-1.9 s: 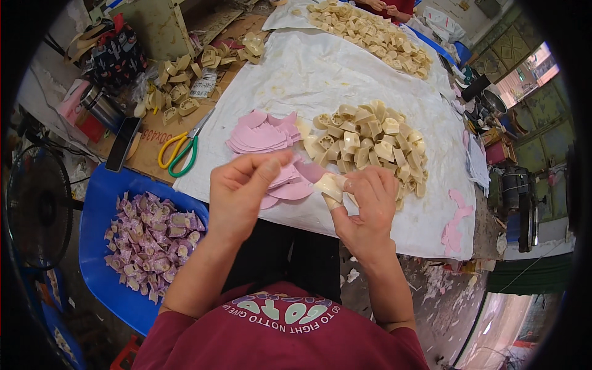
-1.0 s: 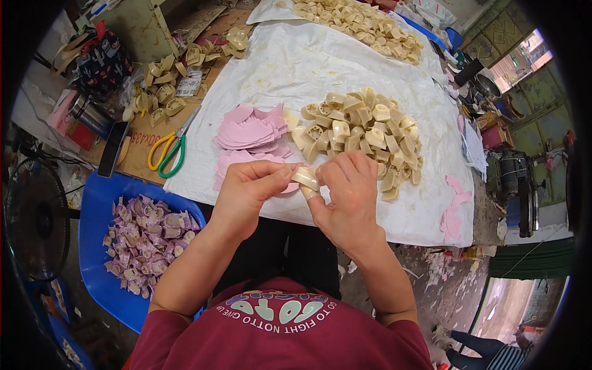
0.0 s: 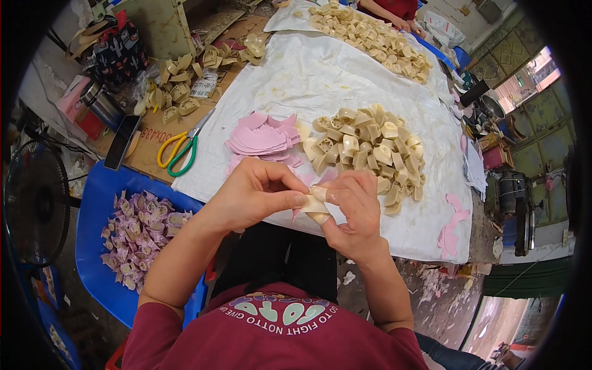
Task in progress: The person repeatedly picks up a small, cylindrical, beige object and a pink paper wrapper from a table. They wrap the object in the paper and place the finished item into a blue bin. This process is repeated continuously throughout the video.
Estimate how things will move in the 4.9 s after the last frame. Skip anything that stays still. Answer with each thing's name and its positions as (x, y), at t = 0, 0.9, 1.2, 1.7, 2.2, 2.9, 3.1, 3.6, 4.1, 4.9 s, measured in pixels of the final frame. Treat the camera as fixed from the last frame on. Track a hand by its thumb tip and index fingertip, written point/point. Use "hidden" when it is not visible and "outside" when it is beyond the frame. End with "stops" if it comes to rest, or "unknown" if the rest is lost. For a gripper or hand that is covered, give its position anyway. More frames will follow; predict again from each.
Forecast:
beige plastic heel piece: (314, 203) (313, 197) (311, 200) (309, 205) (313, 194) (315, 192) (317, 193) (308, 187) (308, 203) (308, 201)
pink glitter wrapper: (319, 181) (291, 190) (302, 192) (324, 197) (318, 185) (318, 186) (329, 197) (309, 180) (317, 201) (305, 198)
left hand: (303, 201)/(308, 196) (308, 188)/(308, 184) (299, 209)/(300, 199) (300, 219)/(305, 213) (304, 204)/(311, 199) (312, 201)/(311, 196) (312, 203)/(314, 200) (306, 196)/(306, 190) (307, 194)/(303, 187) (308, 198)/(304, 192)
right hand: (325, 211)/(325, 197) (310, 206)/(317, 199) (310, 216)/(319, 186) (344, 204)/(332, 190) (322, 216)/(322, 188) (337, 204)/(326, 187) (348, 204)/(337, 191) (340, 204)/(325, 189) (330, 205)/(317, 188) (320, 198)/(320, 196)

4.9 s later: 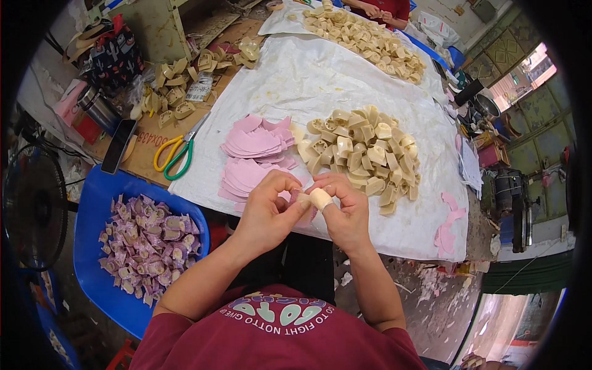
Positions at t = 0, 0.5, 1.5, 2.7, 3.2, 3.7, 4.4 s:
beige plastic heel piece: (302, 203) (296, 191) (302, 195) (309, 206) (314, 198) (312, 190) (315, 186)
pink glitter wrapper: (300, 200) (287, 197) (298, 188) (305, 211) (315, 188) (311, 180) (315, 176)
left hand: (303, 200)/(299, 194) (279, 176)/(302, 168) (299, 181)/(295, 151) (293, 212)/(314, 181) (307, 207)/(306, 183) (318, 200)/(300, 181) (306, 188)/(306, 158)
right hand: (314, 200)/(315, 197) (309, 213)/(313, 192) (299, 210)/(300, 173) (325, 195)/(316, 193) (333, 192)/(325, 181) (332, 181)/(324, 166) (333, 182)/(329, 164)

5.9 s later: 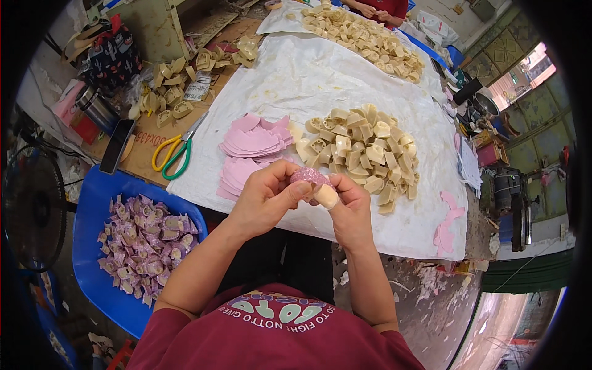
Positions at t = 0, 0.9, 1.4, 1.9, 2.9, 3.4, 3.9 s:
beige plastic heel piece: (309, 183) (297, 194) (289, 193) (151, 205) hidden hidden hidden
pink glitter wrapper: (309, 177) (297, 189) (291, 185) (151, 202) hidden hidden hidden
beige plastic heel piece: hidden hidden (346, 196) (346, 196) (346, 196) (344, 196) (275, 219)
pink glitter wrapper: hidden hidden hidden (260, 174) (289, 167) (287, 184) (296, 177)
left hand: (307, 189)/(307, 181) (292, 198)/(298, 178) (277, 193)/(281, 178) (149, 212)/(141, 197) (274, 195)/(263, 169) (274, 171)/(288, 166) (273, 171)/(288, 163)
right hand: (319, 190)/(314, 186) (310, 198)/(304, 194) (303, 205)/(297, 201) (276, 208)/(281, 195) (305, 177)/(307, 170) (346, 207)/(356, 196) (277, 230)/(282, 204)

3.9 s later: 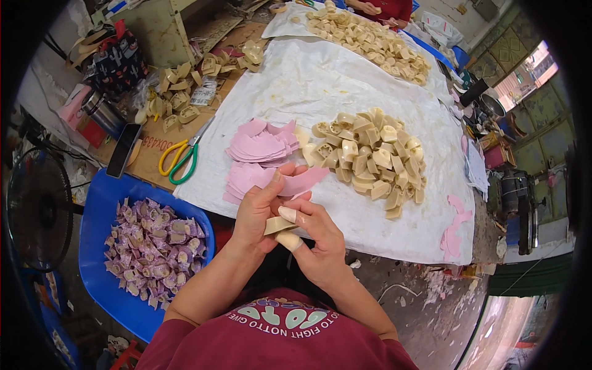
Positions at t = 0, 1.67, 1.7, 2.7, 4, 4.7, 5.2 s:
beige plastic heel piece: (279, 225) (309, 211) (309, 211) (312, 204) (305, 221) (313, 222) (313, 224)
pink glitter wrapper: (302, 181) (302, 193) (302, 194) (300, 192) (321, 213) (329, 217) (328, 223)
left hand: (279, 176)/(294, 167) (295, 208)/(303, 206) (294, 207)/(302, 206) (301, 199)/(303, 196) (292, 232)/(302, 224) (304, 237)/(308, 231) (305, 235)/(309, 232)
right hand: (283, 235)/(288, 209) (320, 222)/(320, 211) (320, 222)/(321, 211) (308, 215)/(313, 209) (340, 223)/(328, 209) (338, 229)/(322, 195) (368, 225)/(330, 190)

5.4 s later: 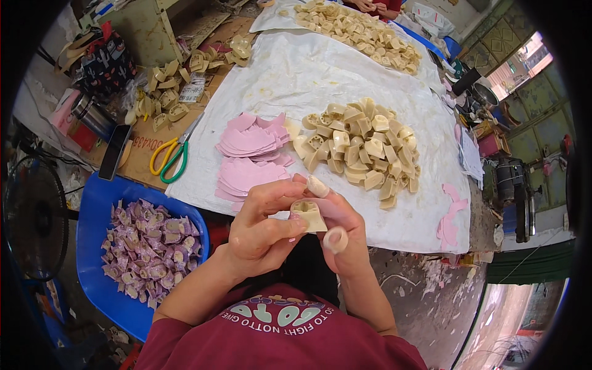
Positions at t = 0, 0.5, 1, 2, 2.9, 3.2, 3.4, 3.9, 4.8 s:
beige plastic heel piece: (308, 216) (309, 216) (300, 205) (305, 202) (302, 206) (301, 206) (305, 204) (299, 205) (309, 188)
pink glitter wrapper: (331, 210) (330, 196) (316, 197) (297, 195) (302, 194) (300, 199) (303, 198) (290, 198) (298, 186)
left hand: (302, 228)/(306, 226) (304, 226)/(308, 222) (291, 217)/(298, 212) (295, 209)/(301, 203) (295, 210)/(300, 209) (293, 215)/(298, 210) (297, 210)/(296, 202) (300, 204)/(295, 196) (282, 183)/(300, 180)
right hand: (327, 232)/(310, 180) (332, 202)/(309, 195) (322, 206)/(311, 194) (312, 213)/(315, 194) (333, 218)/(320, 207) (332, 213)/(310, 206) (337, 206)/(320, 198) (312, 206)/(308, 194) (319, 201)/(323, 195)

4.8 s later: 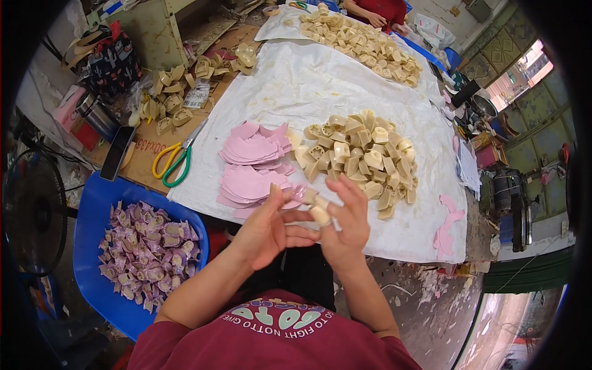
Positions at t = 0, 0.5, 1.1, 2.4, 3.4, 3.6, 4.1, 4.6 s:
beige plastic heel piece: (309, 197) (288, 215) (290, 221) (298, 217) (310, 217) (309, 214) (305, 205) (302, 203)
pink glitter wrapper: (299, 194) (292, 233) (293, 209) (298, 216) (308, 206) (309, 203) (304, 193) (303, 193)
left hand: (283, 192)/(300, 188) (278, 193)/(288, 175) (288, 193)/(292, 173) (303, 238)/(287, 167) (310, 225)/(303, 202) (313, 223)/(300, 202) (314, 211)/(293, 194) (298, 204)/(296, 183)
right hand: (319, 210)/(323, 204) (302, 213)/(291, 188) (292, 221)/(288, 193) (314, 211)/(306, 190) (323, 203)/(313, 199) (328, 198)/(315, 194) (321, 195)/(309, 184) (317, 205)/(305, 199)

